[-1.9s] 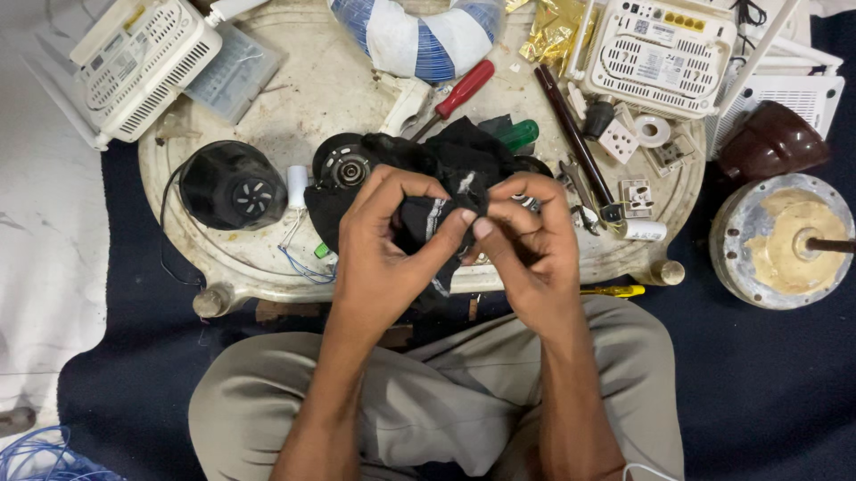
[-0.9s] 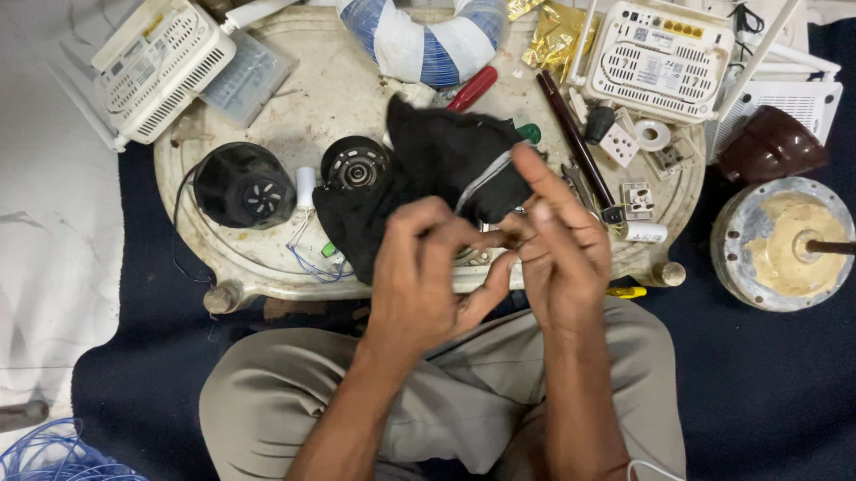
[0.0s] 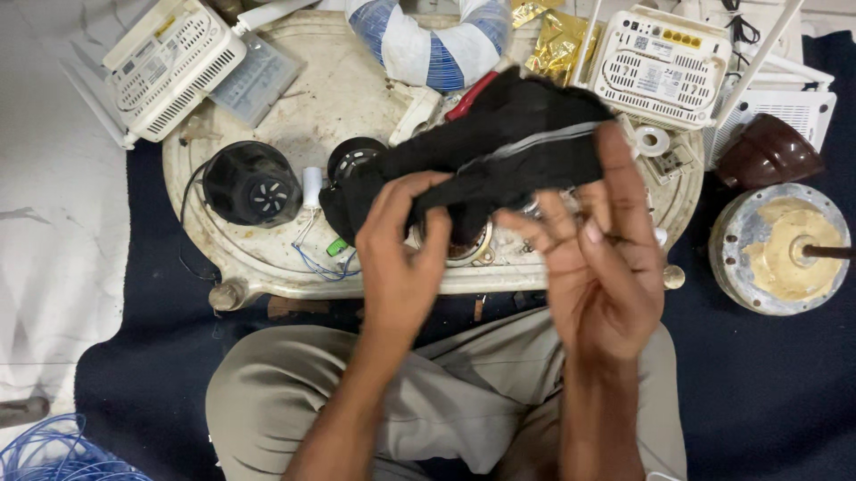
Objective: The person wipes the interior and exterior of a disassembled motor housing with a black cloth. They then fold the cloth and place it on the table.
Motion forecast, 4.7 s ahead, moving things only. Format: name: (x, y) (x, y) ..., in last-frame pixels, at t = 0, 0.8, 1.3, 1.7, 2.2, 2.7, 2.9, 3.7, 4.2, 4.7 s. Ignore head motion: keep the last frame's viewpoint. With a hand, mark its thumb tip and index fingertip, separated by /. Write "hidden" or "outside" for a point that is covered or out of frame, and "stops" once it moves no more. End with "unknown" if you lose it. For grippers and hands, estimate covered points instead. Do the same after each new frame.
black cloth with grey stripes: (481, 154) (501, 213) (508, 194) (520, 176) (529, 176) (570, 181) (535, 227) (554, 247) (533, 236) (538, 228)
left hand: (438, 206)/(440, 175) (414, 216)/(425, 178) (410, 189)/(396, 199) (439, 209)/(449, 187) (419, 183)/(414, 170) (413, 173)/(422, 162) (382, 192)/(372, 177) (488, 265)/(482, 195) (423, 222)/(406, 204) (467, 292)/(467, 241)
right hand: (579, 222)/(603, 132) (619, 184)/(616, 180) (655, 192)/(633, 166) (669, 193)/(655, 183) (692, 212)/(679, 197) (734, 232)/(714, 213) (721, 217)/(690, 198) (685, 217)/(650, 212) (683, 200)/(670, 197) (689, 185)/(678, 183)

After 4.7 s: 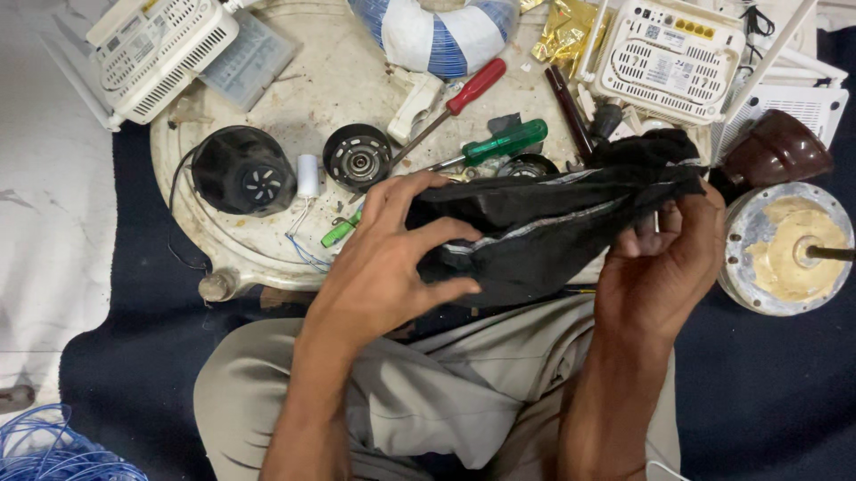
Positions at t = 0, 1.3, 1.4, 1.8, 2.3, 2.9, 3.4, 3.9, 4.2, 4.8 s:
black cloth with grey stripes: (542, 224) (479, 203) (474, 199) (468, 199) (528, 209) (509, 222) (511, 218) (508, 211) (509, 206) (484, 182)
left hand: (466, 288)/(468, 236) (431, 209)/(430, 182) (431, 214)/(439, 185) (404, 226)/(396, 169) (461, 257)/(459, 248) (450, 205)/(437, 183) (444, 234)/(445, 194) (417, 224)/(417, 204) (457, 219)/(428, 184) (508, 222)/(479, 189)
right hand: (700, 184)/(688, 181) (474, 205)/(515, 149) (479, 201)/(494, 170) (528, 203)/(532, 182) (629, 192)/(615, 166) (591, 199)/(574, 184) (628, 188)/(614, 185) (648, 188)/(635, 184) (605, 192)/(601, 189) (534, 205)/(544, 186)

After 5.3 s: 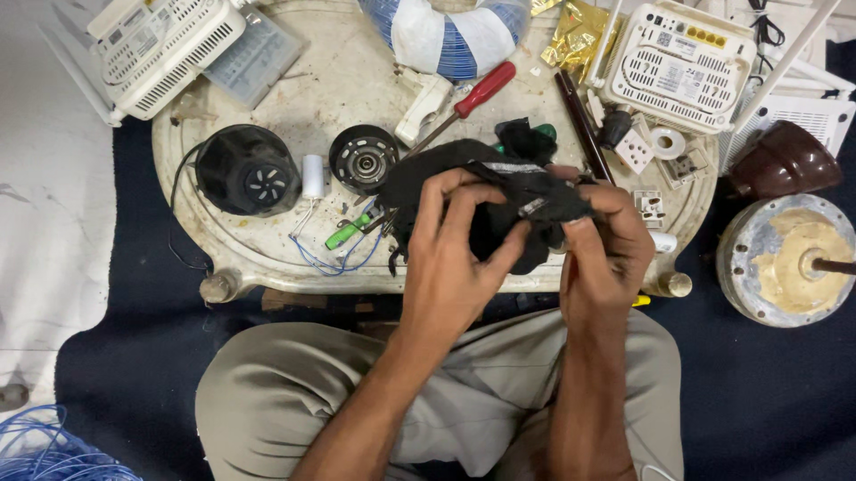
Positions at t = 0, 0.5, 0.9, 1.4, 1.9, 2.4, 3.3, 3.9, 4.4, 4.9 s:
black cloth with grey stripes: (495, 198) (522, 213) (518, 200) (505, 197) (519, 205) (512, 219) (500, 247) (527, 236) (526, 232) (503, 234)
left hand: (517, 228)/(497, 197) (489, 218)/(489, 203) (468, 207)/(470, 190) (518, 250)/(516, 220) (480, 219)/(472, 181) (461, 207)/(436, 190) (456, 211)/(449, 186) (503, 228)/(490, 201) (496, 222)/(460, 184) (407, 194)/(409, 169)
right hand: (572, 215)/(572, 198) (603, 193)/(608, 186) (584, 194)/(596, 178) (604, 198)/(612, 175) (597, 216)/(607, 213) (590, 196)/(617, 198) (519, 217)/(526, 195) (607, 194)/(606, 190) (606, 191)/(603, 196) (562, 202)/(577, 181)

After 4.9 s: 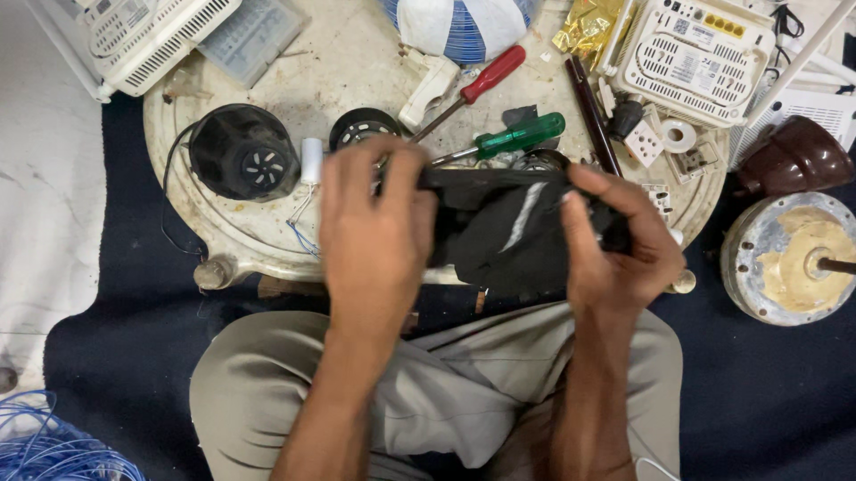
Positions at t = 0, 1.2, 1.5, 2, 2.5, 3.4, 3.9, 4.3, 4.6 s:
black cloth with grey stripes: (511, 227) (513, 237) (508, 233) (521, 236) (514, 246) (513, 242) (509, 238) (515, 237) (517, 235)
left hand: (412, 183)/(416, 157) (476, 219)/(471, 196) (472, 208)/(446, 164) (504, 220)/(469, 153) (468, 208)/(474, 189) (503, 228)/(477, 206) (471, 213)/(450, 196) (490, 241)/(480, 214) (498, 243)/(476, 231)
right hand: (572, 194)/(589, 174) (541, 203)/(557, 187) (550, 211)/(569, 196) (582, 224)/(593, 209) (561, 201)/(583, 196) (545, 208)/(572, 198) (527, 218)/(555, 205) (549, 205)/(576, 199) (558, 203)/(587, 200)

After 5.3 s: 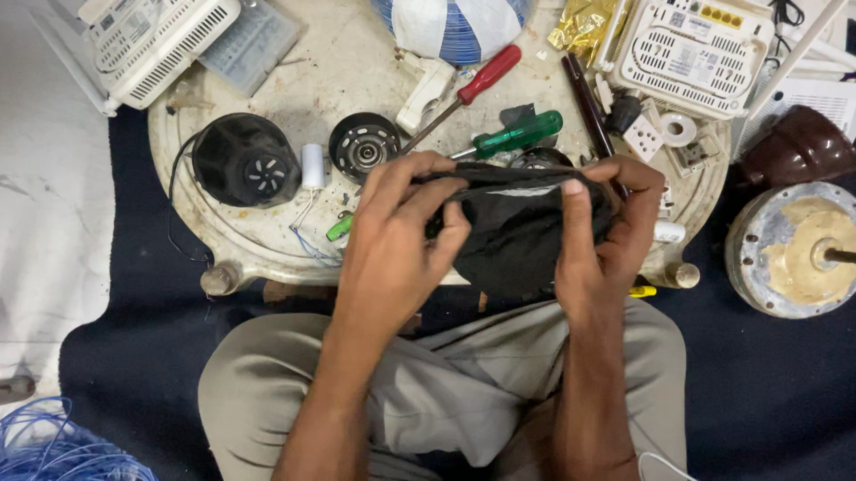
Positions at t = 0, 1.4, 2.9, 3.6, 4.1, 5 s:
black cloth with grey stripes: (511, 224) (493, 224) (504, 236) (503, 217) (498, 222) (508, 214)
left hand: (459, 214)/(461, 187) (445, 217)/(440, 171) (465, 204)/(456, 182) (456, 237)/(436, 227) (462, 237)/(452, 211) (462, 204)/(463, 177)
right hand: (575, 184)/(595, 179) (522, 227)/(549, 237) (557, 229)/(584, 241) (555, 204)/(532, 205) (497, 237)/(515, 200) (498, 224)/(524, 208)

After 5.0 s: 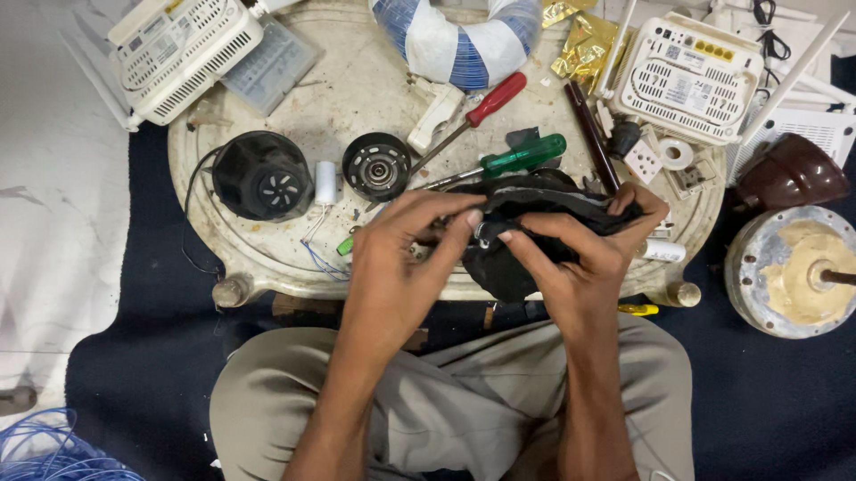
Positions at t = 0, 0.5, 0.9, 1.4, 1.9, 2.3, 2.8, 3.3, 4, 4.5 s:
black cloth with grey stripes: (515, 230) (515, 222) (515, 226) (480, 214) (460, 215) (472, 229) (475, 257) (463, 240) (414, 230) (420, 224)
left hand: (472, 219)/(473, 193) (492, 245)/(486, 208) (466, 226)/(470, 198) (341, 184)/(336, 169) (305, 205)/(330, 187) (463, 231)/(435, 162) (484, 286)/(479, 241) (423, 228)/(409, 198) (246, 198)/(228, 183) (227, 199)/(214, 194)
right hand: (504, 239)/(530, 224) (510, 230)/(538, 221) (510, 230)/(547, 212) (556, 208)/(569, 189) (526, 210)/(543, 204) (504, 230)/(529, 225) (499, 288)/(517, 273) (479, 270)/(516, 258) (508, 256)/(542, 250) (541, 240)/(575, 236)

